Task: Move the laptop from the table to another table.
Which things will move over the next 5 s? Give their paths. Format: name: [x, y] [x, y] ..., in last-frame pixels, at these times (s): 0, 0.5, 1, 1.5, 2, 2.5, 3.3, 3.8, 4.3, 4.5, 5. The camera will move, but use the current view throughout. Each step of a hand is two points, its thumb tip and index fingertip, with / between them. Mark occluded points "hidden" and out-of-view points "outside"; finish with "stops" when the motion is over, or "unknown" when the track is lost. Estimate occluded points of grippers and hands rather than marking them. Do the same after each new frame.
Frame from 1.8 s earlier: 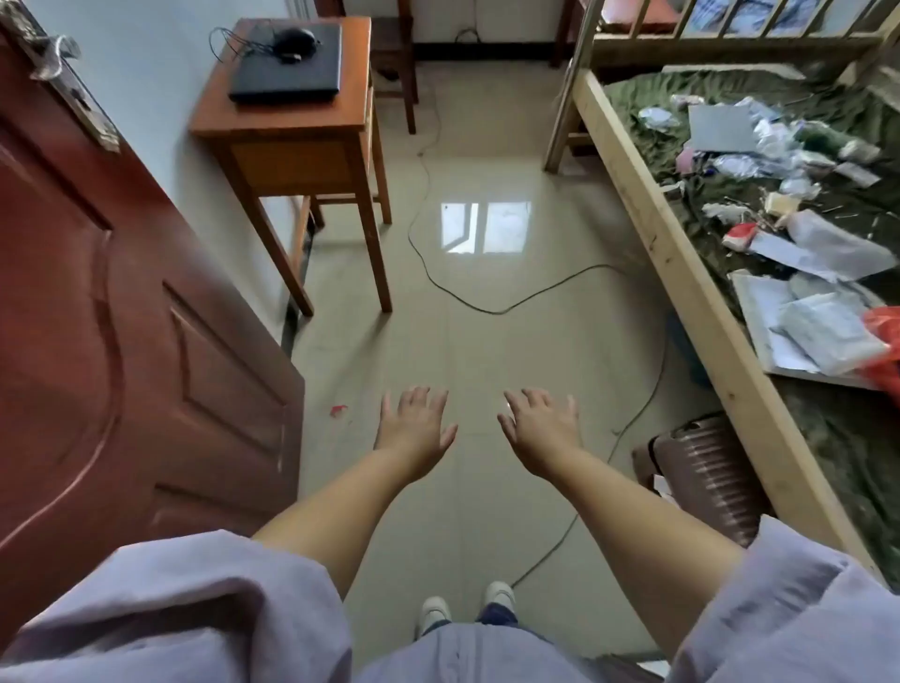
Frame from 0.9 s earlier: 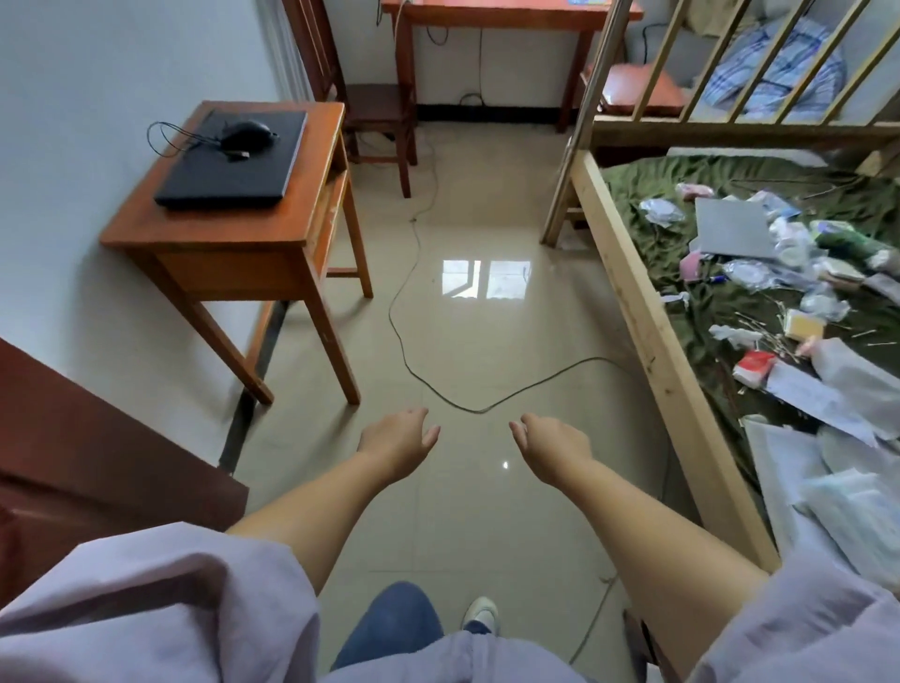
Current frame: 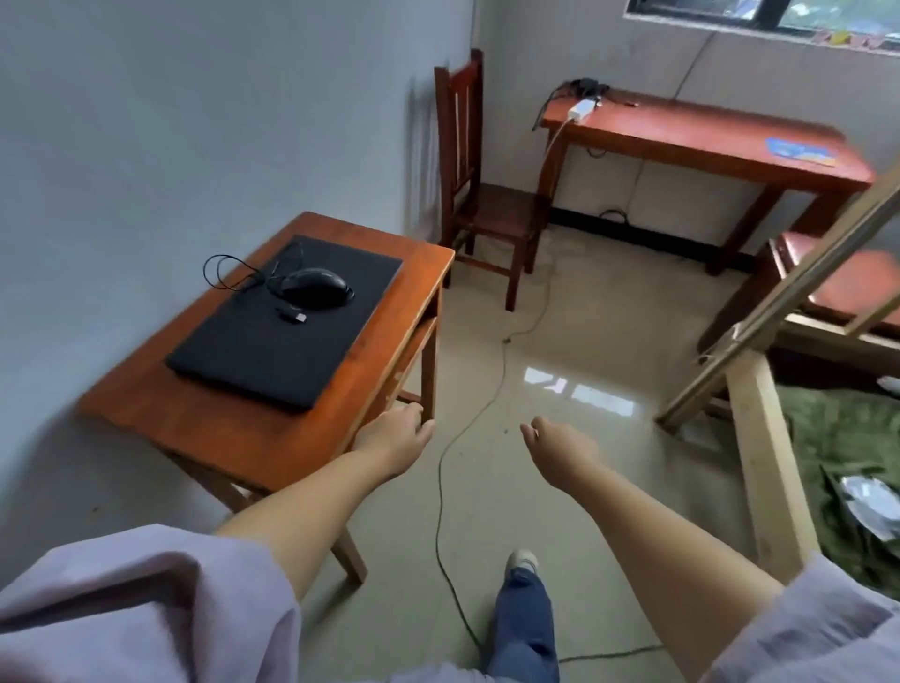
black Dell laptop: [288, 318] [288, 318] [288, 318] [311, 331] [318, 314] [417, 253] [626, 239] [650, 187] [695, 148] [702, 141] [700, 131]
black wired mouse: [314, 287] [314, 287] [314, 287] [314, 301] [324, 286] [434, 238] [646, 237] [668, 186] [710, 148] [715, 140] [712, 131]
mouse USB cable plug: [292, 315] [292, 315] [292, 315] [297, 337] [301, 318] [399, 246] [613, 227] [640, 175] [687, 138] [693, 132] [692, 124]
left hand: [432, 416]/[423, 413] [323, 336]/[307, 343] [214, 350]/[189, 366] [206, 379]/[208, 415] [201, 340]/[225, 377] [324, 225]/[324, 259] [566, 195]/[551, 215] [606, 148]/[590, 165] [650, 119]/[635, 135] [655, 116]/[641, 132] [658, 109]/[646, 123]
right hand: [530, 425]/[536, 435] [434, 294]/[427, 292] [348, 238]/[357, 250] [334, 250]/[346, 255] [348, 231]/[365, 252] [485, 203]/[488, 228] [709, 224]/[709, 249] [727, 180]/[724, 203] [762, 139]/[760, 160] [764, 128]/[762, 149] [755, 124]/[754, 143]

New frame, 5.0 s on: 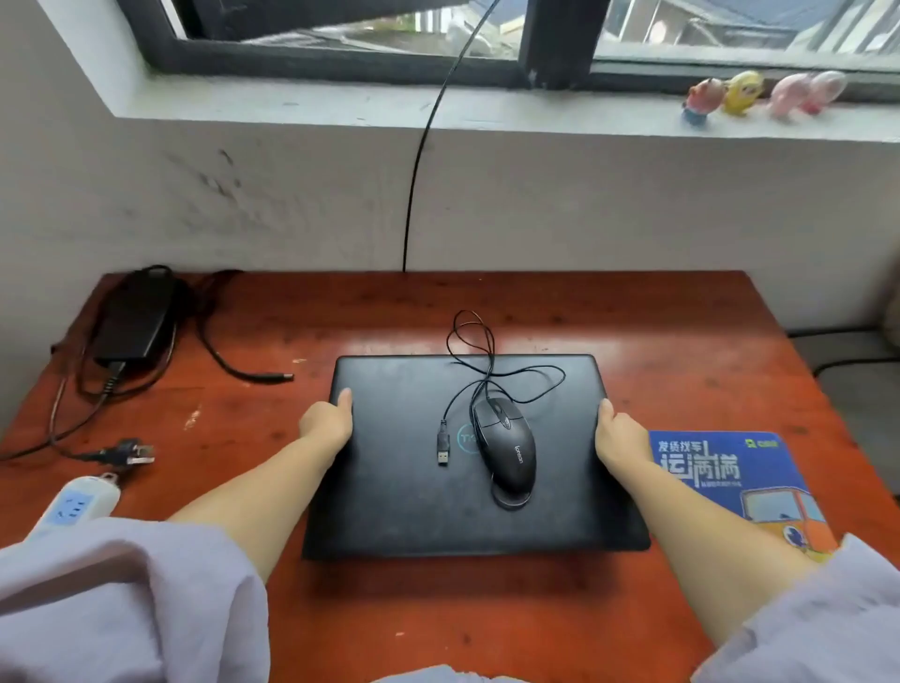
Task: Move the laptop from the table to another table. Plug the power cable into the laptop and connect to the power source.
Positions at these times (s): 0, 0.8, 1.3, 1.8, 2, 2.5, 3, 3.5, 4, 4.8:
black Dell laptop: [472, 451] [484, 402] [487, 400] [487, 400] [487, 400] [489, 396] [487, 391] [487, 394] [492, 401] [462, 382]
black wired mouse: [505, 444] [512, 396] [517, 379] stops
mouse USB cable plug: [443, 448] [458, 401] [460, 390] stops
black charger cable with barrel connector: [270, 377] [270, 377] [270, 377] [280, 375] [289, 364] [339, 328] [347, 313] [351, 327] [354, 340] [333, 344]
left hand: [344, 393]/[328, 425] [366, 353]/[344, 378] [341, 383]/[333, 383] [274, 386]/[274, 373] [284, 369]/[284, 362] [336, 329]/[339, 328] [345, 310]/[349, 311] [352, 325]/[352, 325] [355, 339]/[351, 337] [138, 472]/[130, 473]
right hand: [606, 402]/[613, 432] [602, 362]/[605, 365] [543, 294]/[542, 296] [373, 314]/[378, 315] [363, 314]/[379, 321] [368, 294]/[384, 320] [375, 277]/[393, 299] [371, 289]/[387, 314] [381, 310]/[393, 323] [164, 406]/[170, 411]

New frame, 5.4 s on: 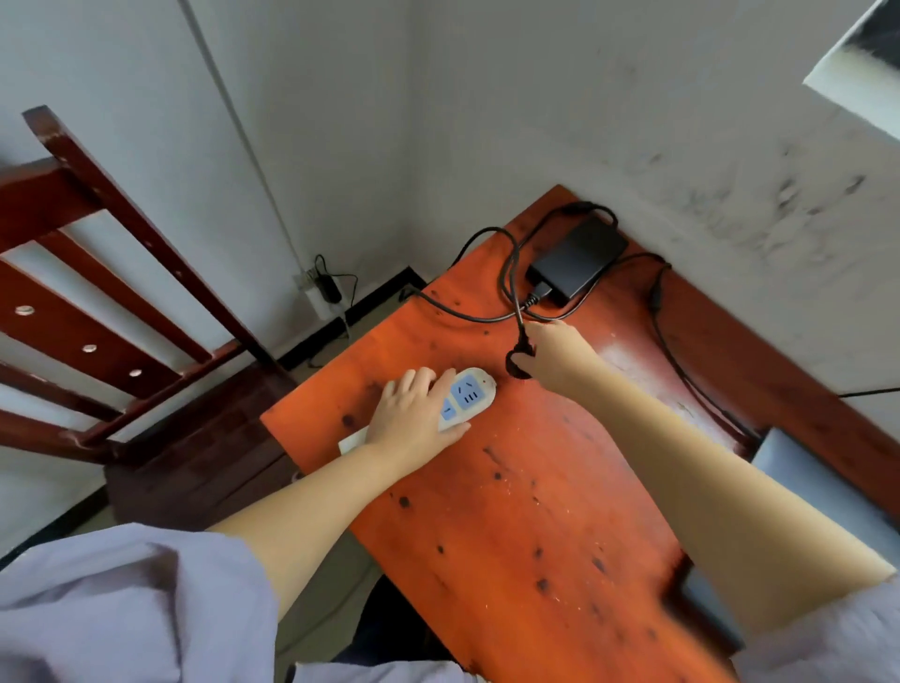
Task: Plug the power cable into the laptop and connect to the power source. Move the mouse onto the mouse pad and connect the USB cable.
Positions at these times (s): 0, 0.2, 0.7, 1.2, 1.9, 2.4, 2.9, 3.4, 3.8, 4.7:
mouse USB cable plug: [884, 625] [884, 625] [884, 625] [884, 625] [884, 625] [884, 625] [884, 625] [883, 670] outside outside
black power cord with mains plug: [520, 360] [490, 368] [473, 381] [466, 382] [466, 390] [467, 385] hidden hidden hidden hidden
left hand: [467, 421]/[449, 367] [465, 419]/[447, 365] [464, 417]/[449, 370] [464, 417]/[442, 383] [465, 418]/[446, 382] [529, 443]/[526, 409] [803, 579]/[798, 546] [899, 617]/[872, 610] outside outside
right hand: [520, 353]/[529, 347] [502, 365]/[497, 356] [481, 381]/[473, 365] [465, 373]/[473, 365] [469, 387]/[475, 378] [596, 431]/[595, 402] outside outside outside outside

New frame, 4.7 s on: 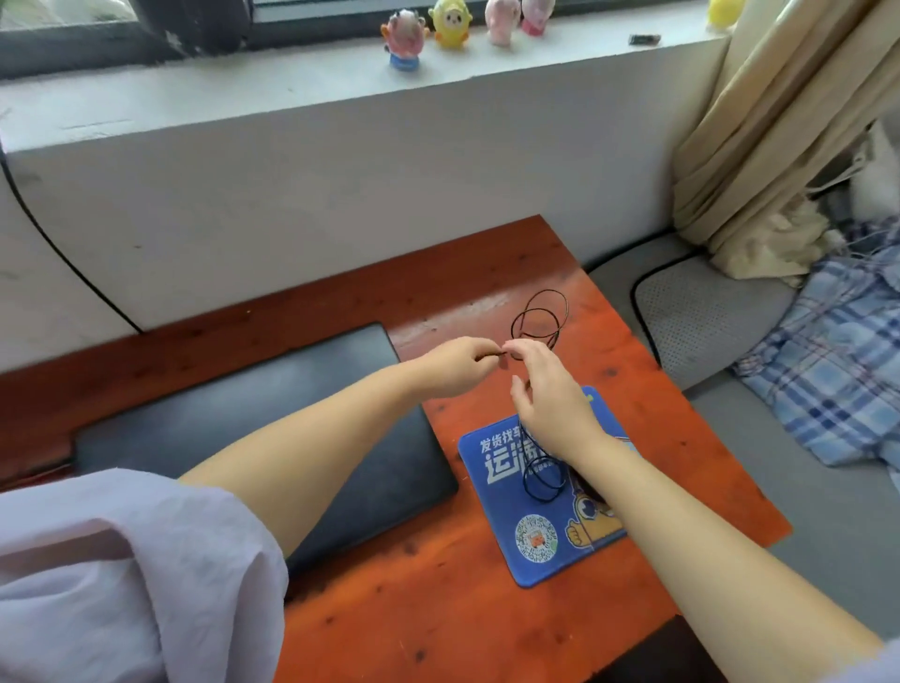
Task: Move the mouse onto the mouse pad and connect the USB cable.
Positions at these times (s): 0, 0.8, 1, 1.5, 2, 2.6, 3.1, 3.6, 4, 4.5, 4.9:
black Dell laptop: [267, 451] [267, 451] [267, 451] [267, 451] [267, 451] [274, 468] [275, 464] [275, 465] [281, 469] [276, 459] [276, 459]
mouse USB cable plug: [492, 353] [427, 306] [417, 306] [415, 325] [442, 294] [412, 326] [390, 323] [390, 326] [406, 354] stops
left hand: [489, 355]/[503, 369] [425, 305]/[442, 312] [418, 309]/[428, 310] [412, 336]/[402, 318] [395, 325]/[368, 335] [378, 305]/[360, 320] [365, 292]/[349, 305] [367, 296]/[350, 308] [384, 325]/[378, 340] [378, 329]/[355, 316] [378, 390]/[369, 366]
right hand: [517, 376]/[507, 356] [502, 353]/[494, 351] [499, 352]/[491, 347] [435, 316]/[424, 322] [440, 289]/[436, 299] [413, 314]/[417, 327] [390, 313]/[413, 327] [386, 317]/[414, 329] [406, 353]/[398, 345] [409, 355]/[403, 331] [453, 407]/[449, 376]

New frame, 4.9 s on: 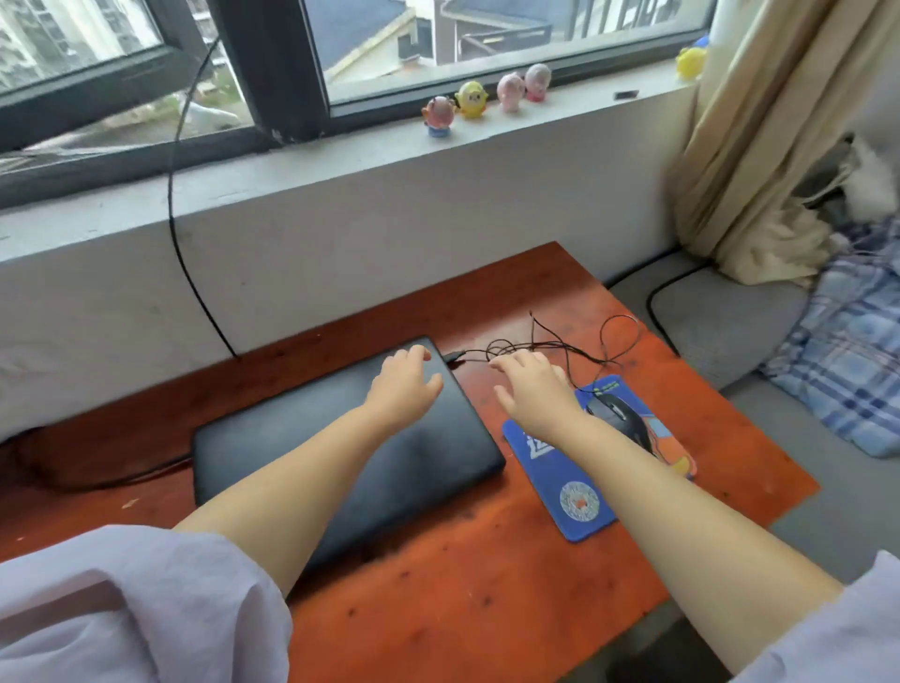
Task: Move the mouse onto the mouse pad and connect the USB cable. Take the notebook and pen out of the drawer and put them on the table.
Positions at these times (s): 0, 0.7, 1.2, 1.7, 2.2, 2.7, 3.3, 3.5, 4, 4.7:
left hand: [436, 374]/[425, 359] outside outside outside outside outside outside outside outside outside
right hand: [497, 383]/[492, 361] outside outside outside outside outside outside outside outside outside

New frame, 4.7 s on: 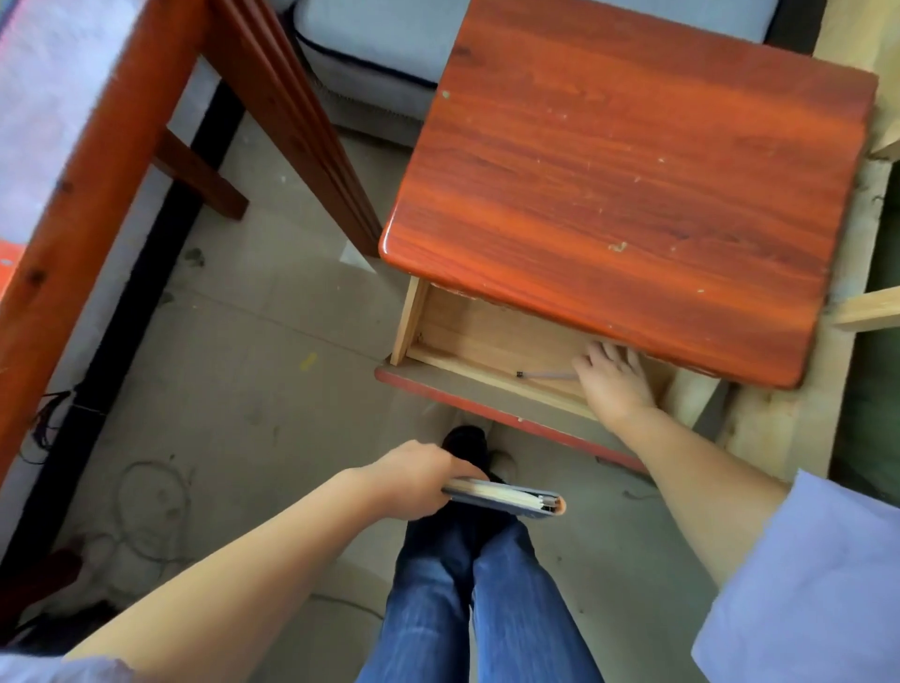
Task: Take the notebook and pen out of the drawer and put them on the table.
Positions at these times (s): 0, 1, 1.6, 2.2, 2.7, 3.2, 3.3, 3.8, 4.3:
wooden drawer with red front: [527, 387] [540, 389] [574, 337] hidden hidden hidden hidden hidden hidden
gray ring-bound notebook: [495, 497] [515, 466] [558, 372] [457, 383] outside outside outside outside outside
pen with black cap: [553, 375] [580, 456] [633, 377] [796, 231] outside outside outside outside outside
left hand: [447, 485]/[492, 478] [477, 456]/[517, 450] [510, 363]/[559, 356] [387, 390]/[423, 349] outside outside outside outside outside
right hand: [601, 378]/[581, 358] [578, 459]/[569, 435] [615, 365]/[608, 349] [729, 207]/[712, 160] outside outside outside outside outside

